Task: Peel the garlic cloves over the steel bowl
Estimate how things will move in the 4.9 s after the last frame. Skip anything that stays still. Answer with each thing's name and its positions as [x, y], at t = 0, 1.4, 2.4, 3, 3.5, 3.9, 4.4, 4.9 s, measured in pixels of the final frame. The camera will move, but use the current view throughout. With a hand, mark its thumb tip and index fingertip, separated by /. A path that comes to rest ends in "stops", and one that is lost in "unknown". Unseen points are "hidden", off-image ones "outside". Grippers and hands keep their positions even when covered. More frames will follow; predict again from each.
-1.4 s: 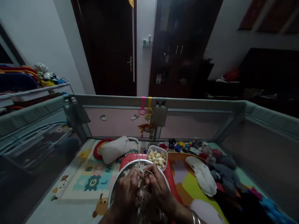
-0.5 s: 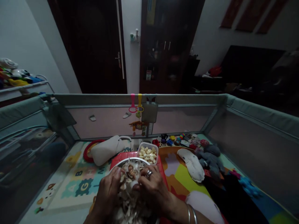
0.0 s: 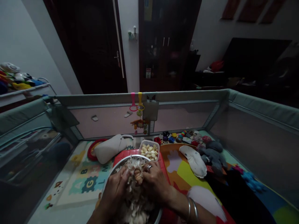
garlic clove: hidden [143, 165] [137, 176] [136, 175] [129, 172] [134, 174] [137, 176] [135, 174]
left hand: [127, 169]/[132, 177] [134, 176]/[136, 184] [132, 178]/[139, 174] [133, 177]/[133, 180] [126, 171]/[128, 169] [128, 173]/[130, 171] [133, 179]/[137, 181] [130, 174]/[134, 174]

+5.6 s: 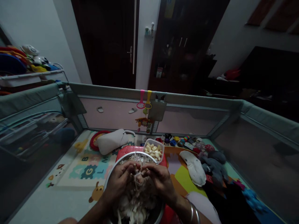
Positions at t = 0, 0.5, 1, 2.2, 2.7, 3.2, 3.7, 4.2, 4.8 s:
garlic clove: [139, 167] [132, 162] [141, 172] [143, 173] [141, 167] [141, 168] [141, 169] [142, 171] [133, 162]
left hand: [134, 162]/[139, 166] [133, 162]/[134, 156] [139, 175]/[140, 176] [141, 173]/[142, 176] [140, 166]/[138, 169] [140, 170]/[142, 170] [139, 171]/[141, 173] [140, 172]/[141, 175] [134, 161]/[136, 160]
right hand: [148, 170]/[142, 167] [140, 176]/[136, 173] [145, 170]/[144, 171] [143, 171]/[147, 175] [146, 171]/[146, 176] [146, 168]/[143, 168] [145, 167]/[142, 171] [146, 168]/[145, 174] [144, 174]/[141, 178]

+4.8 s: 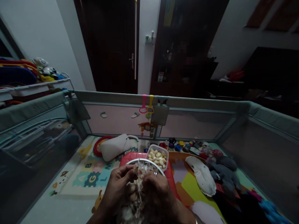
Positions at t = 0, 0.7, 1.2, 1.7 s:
garlic clove: [136, 170] [142, 178] stops
left hand: [137, 169]/[139, 168] [143, 176]/[146, 174] [143, 175]/[148, 180] [143, 175]/[148, 182]
right hand: [147, 183]/[144, 188] [147, 178]/[146, 178] [148, 179]/[146, 182] [148, 178]/[146, 183]

